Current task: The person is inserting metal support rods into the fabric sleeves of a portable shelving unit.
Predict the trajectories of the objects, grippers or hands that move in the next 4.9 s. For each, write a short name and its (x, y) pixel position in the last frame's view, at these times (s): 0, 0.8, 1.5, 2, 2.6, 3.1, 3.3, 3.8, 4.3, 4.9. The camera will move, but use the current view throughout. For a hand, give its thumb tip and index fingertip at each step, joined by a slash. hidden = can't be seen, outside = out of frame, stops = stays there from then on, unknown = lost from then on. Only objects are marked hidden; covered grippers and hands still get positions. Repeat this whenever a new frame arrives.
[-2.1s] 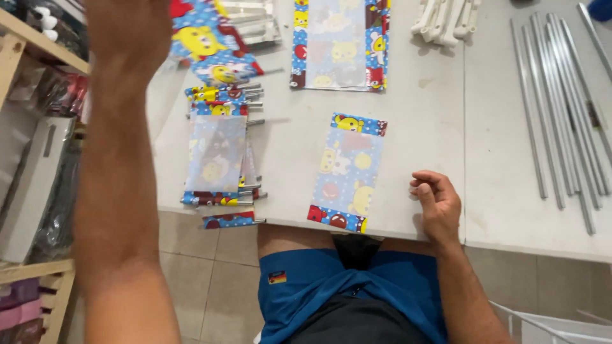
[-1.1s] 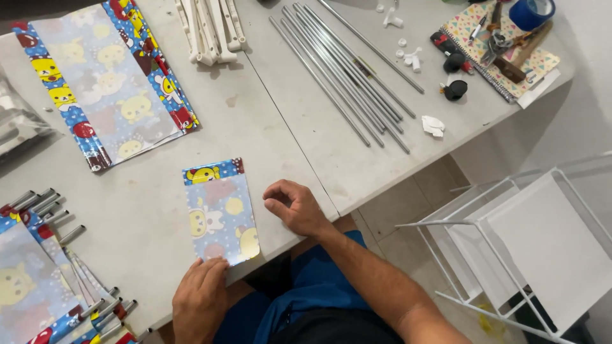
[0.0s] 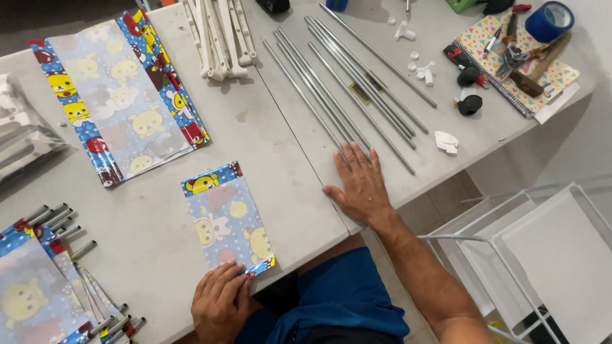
small cartoon fabric sleeve: (228, 220) (228, 220) (228, 220) (228, 220) (261, 248) (159, 244) outside outside outside outside
bunch of metal rods: (361, 81) (360, 81) (358, 79) (354, 82) (359, 95) stops
left hand: (248, 278)/(247, 278) (248, 277)/(246, 278) (247, 278)/(245, 279) (245, 279)/(244, 278) (204, 327)/(213, 318) (43, 321)/(47, 307) outside outside (76, 313)/(36, 316) (197, 117)/(190, 119)
right hand: (323, 189)/(336, 153) (362, 146)/(385, 122) (392, 108)/(412, 94) (402, 128)/(397, 123) (279, 261)/(269, 250) (263, 240)/(259, 211) (263, 244)/(256, 222) (261, 243)/(253, 223) (253, 249)/(250, 230) (260, 241)/(255, 231)

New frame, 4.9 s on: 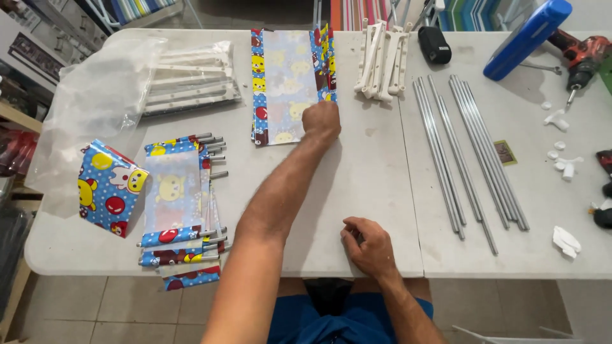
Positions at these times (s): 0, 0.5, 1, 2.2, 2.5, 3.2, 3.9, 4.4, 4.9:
long cartoon fabric sleeve: (293, 84) (300, 76) (325, 184) (321, 217) (318, 216) (310, 209) (307, 204) (309, 206) (334, 218)
metal rod: (435, 158) (435, 158) (435, 158) (434, 158) (436, 181) (443, 253) (445, 251) (464, 254) (373, 200)
metal rod: (441, 159) (441, 159) (441, 159) (440, 162) (442, 181) (466, 243) (474, 247) (474, 244) (426, 211)
left hand: (333, 115)/(327, 115) (314, 110)/(315, 117) (300, 231)/(302, 236) (375, 200)/(390, 198) (382, 210)/(387, 210) (371, 219)/(358, 196) (364, 220)/(352, 196) (380, 215)/(374, 210) (425, 229)/(426, 229)
right hand: (344, 232)/(344, 222) (345, 230)/(347, 221) (438, 203)/(422, 191) (438, 203)/(447, 205) (450, 229)/(452, 228) (496, 302)/(495, 293) (518, 300)/(519, 293) (542, 294)/(549, 287) (451, 248)/(458, 241)

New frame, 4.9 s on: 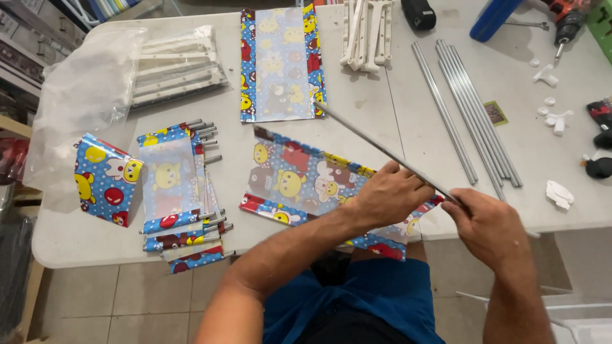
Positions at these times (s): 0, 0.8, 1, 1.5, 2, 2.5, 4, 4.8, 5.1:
long cartoon fabric sleeve: (330, 189) (311, 173) (307, 174) (319, 168) (338, 152) (349, 159) (305, 159) (306, 155) (317, 152)
metal rod: (368, 170) (353, 152) (343, 149) (338, 132) stops
metal rod: (421, 175) (404, 137) (390, 134) (393, 119) (443, 263) (451, 277) (339, 212) (324, 194) (326, 197)
left hand: (421, 192)/(422, 192) (414, 186)/(415, 181) (408, 180)/(407, 178) (362, 250)/(367, 232) (361, 221)/(362, 217) (362, 222)/(364, 219) (362, 225)/(367, 224) (373, 200)/(374, 201) (367, 167)/(363, 162)
right hand: (448, 208)/(454, 201) (433, 193)/(432, 191) (421, 187)/(418, 185) (422, 168)/(428, 159) (481, 293)/(478, 288) (491, 313)/(488, 306) (417, 253)/(419, 242) (414, 209)/(403, 193) (412, 213)/(405, 188)

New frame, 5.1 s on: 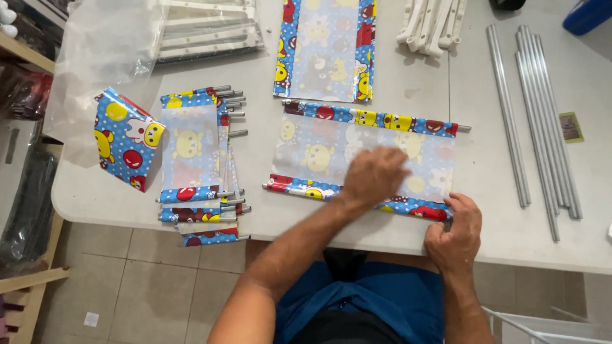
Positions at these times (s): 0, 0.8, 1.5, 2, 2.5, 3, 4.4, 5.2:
long cartoon fabric sleeve: (326, 46) (336, 16) (422, 173) (373, 177) (352, 178) (344, 178) (343, 184) (352, 182)
metal rod: (506, 117) (506, 117) (506, 117) (513, 122) (495, 124) (503, 214) (486, 224) (423, 167)
metal rod: (511, 115) (511, 115) (511, 115) (518, 122) (503, 124) (533, 201) (527, 201) (495, 142)
left hand: (405, 169)/(401, 163) (350, 45)/(356, 44) (332, 213)/(323, 213) (294, 165)/(293, 170) (413, 163)/(424, 165) (432, 168)/(436, 171) (440, 197)/(451, 194) (461, 180)/(459, 181)
right hand: (445, 230)/(444, 201) (442, 231)/(446, 205) (490, 231)/(499, 198) (515, 184)/(531, 173) (492, 171)/(500, 169) (545, 272)/(536, 265) (567, 266)/(581, 266) (520, 212)/(526, 206)

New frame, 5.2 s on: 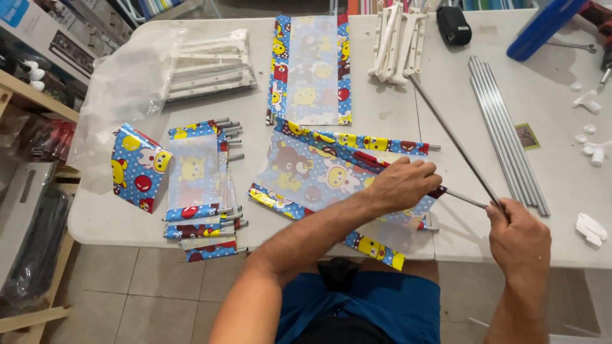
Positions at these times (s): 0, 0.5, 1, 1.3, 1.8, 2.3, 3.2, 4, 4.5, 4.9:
long cartoon fabric sleeve: (339, 193) (345, 190) (326, 159) (333, 154) (336, 155) (336, 155) (334, 155) (350, 174) (351, 178) (347, 179)
metal rod: (402, 175) (371, 163) (353, 130) (364, 136) stops
metal rod: (459, 148) (432, 131) (457, 170) (457, 270) (450, 279) (452, 280) (453, 270) (371, 204) (353, 209) (345, 212)
left hand: (433, 182)/(433, 184) (443, 187)/(439, 188) (402, 162)/(414, 155) (374, 225)/(379, 215) (376, 217)/(378, 209) (376, 216)/(377, 211) (375, 217)/(377, 213) (382, 202)/(385, 204) (398, 213)/(396, 213) (386, 189)/(388, 176)
right hand: (491, 208)/(496, 204) (460, 197)/(460, 192) (487, 231)/(486, 226) (496, 312)/(491, 301) (491, 323)/(485, 312) (497, 325)/(486, 317) (496, 311)/(491, 297) (453, 231)/(457, 223) (431, 215)/(433, 206) (411, 224)/(431, 193)

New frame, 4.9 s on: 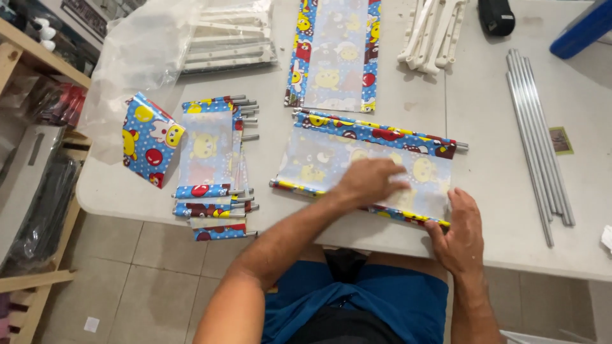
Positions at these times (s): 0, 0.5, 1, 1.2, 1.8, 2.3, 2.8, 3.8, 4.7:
long cartoon fabric sleeve: (334, 54) (331, 53) (391, 38) (409, 127) (333, 157) (339, 161) (332, 169) (351, 185) (356, 172)
metal rod: (531, 153) (531, 153) (532, 139) (524, 156) (499, 155) (496, 218) (478, 226) (387, 154) (378, 138)
metal rod: (533, 139) (533, 139) (531, 131) (534, 152) (523, 154) (525, 196) (500, 201) (454, 168) (441, 111)
left hand: (402, 183)/(405, 171) (366, 90)/(357, 93) (365, 102)/(368, 101) (332, 176)/(334, 183) (367, 151)/(375, 146) (411, 138)/(410, 143) (396, 150)/(395, 160) (441, 178)/(448, 180) (448, 171)/(446, 173)
right hand: (426, 222)/(450, 192) (437, 231)/(464, 201) (521, 191)/(536, 186) (516, 193)/(526, 197) (513, 216)/(509, 212) (524, 274)/(525, 268) (531, 272)/(534, 264) (475, 198)/(483, 194) (466, 182)/(467, 176)

